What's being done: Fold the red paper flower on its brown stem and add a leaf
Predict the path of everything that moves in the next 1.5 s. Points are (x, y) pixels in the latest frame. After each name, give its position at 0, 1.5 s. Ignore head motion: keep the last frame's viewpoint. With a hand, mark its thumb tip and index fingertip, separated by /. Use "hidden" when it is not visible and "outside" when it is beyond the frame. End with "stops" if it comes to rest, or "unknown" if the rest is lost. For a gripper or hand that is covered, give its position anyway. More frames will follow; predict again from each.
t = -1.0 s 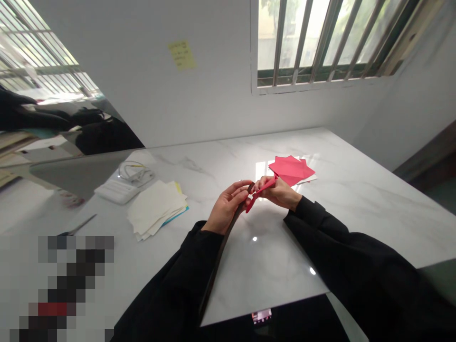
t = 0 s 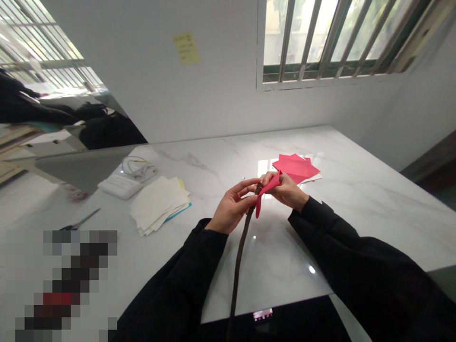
red paper flower on brown stem: (264, 190) (237, 180)
left hand: (261, 198)/(261, 182) (235, 181)/(231, 183)
right hand: (263, 191)/(265, 187) (275, 201)/(272, 203)

